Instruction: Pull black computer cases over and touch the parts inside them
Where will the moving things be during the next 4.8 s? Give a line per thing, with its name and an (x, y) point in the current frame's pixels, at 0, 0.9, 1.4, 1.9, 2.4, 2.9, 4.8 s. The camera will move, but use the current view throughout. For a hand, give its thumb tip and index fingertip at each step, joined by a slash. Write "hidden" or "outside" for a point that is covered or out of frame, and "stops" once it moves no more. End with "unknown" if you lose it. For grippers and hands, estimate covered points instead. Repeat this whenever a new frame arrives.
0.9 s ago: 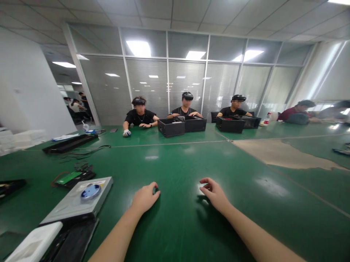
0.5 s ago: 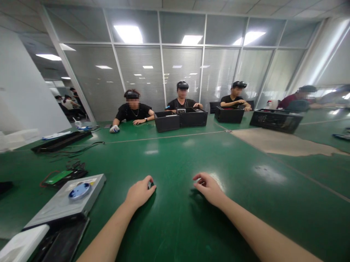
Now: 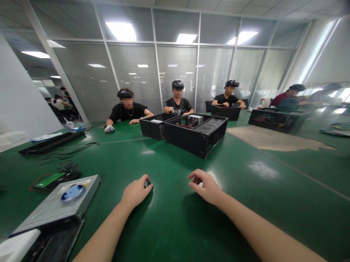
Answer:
black computer case with drive cage and orange-slotted motherboard: (197, 134) (194, 135) (232, 183) (239, 194) (239, 194) (239, 194) (196, 159)
left hand: (151, 184)/(149, 183) (152, 182)/(148, 183) (145, 174)/(144, 178) (150, 179)/(148, 180) (159, 184)/(159, 180) (159, 183)/(159, 180) (123, 172)/(119, 171)
right hand: (191, 184)/(189, 180) (201, 148)/(202, 147) (290, 242)/(279, 223) unknown

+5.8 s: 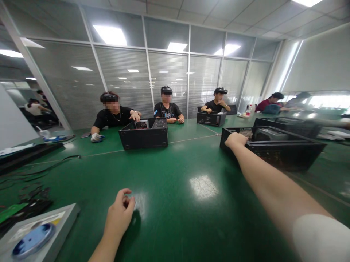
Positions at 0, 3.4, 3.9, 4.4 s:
black computer case with silver CPU cooler: (272, 148) hidden hidden (132, 189)
right hand: (225, 138)/(230, 136) (253, 251)/outside unknown

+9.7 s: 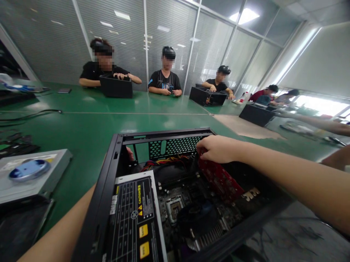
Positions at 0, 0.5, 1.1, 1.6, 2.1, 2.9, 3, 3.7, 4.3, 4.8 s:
black computer case with red card and dark CPU fan: hidden hidden (133, 141) (117, 82) stops
right hand: (203, 156)/(202, 156) (193, 168)/(197, 158) (162, 183)/(143, 184) (132, 154)/(133, 147) (185, 159)/(182, 154) (183, 159)/(180, 156) (183, 159)/(180, 156) (181, 158)/(178, 155) (182, 158)/(179, 154) (183, 159)/(180, 152)

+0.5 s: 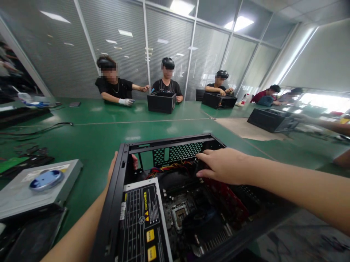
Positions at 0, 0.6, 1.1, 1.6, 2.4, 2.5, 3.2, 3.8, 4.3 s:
black computer case with red card and dark CPU fan: hidden (139, 149) (124, 95) stops
right hand: (197, 174)/(201, 164) (168, 190)/(150, 191) (139, 161)/(140, 155) (189, 164)/(186, 160) (187, 164)/(184, 162) (187, 164)/(184, 162) (185, 164)/(182, 161) (186, 164)/(183, 160) (188, 165)/(184, 158)

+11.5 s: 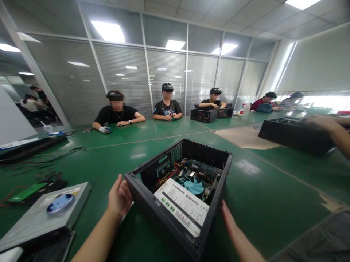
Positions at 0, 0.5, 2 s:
black computer case with light blue fan: (183, 189) (149, 142) (139, 125)
left hand: (125, 175)/(135, 181) (120, 177)/(122, 175) (148, 183)/(148, 181)
right hand: (217, 248)/(224, 193) (144, 173)/(153, 154) (184, 185)/(182, 181)

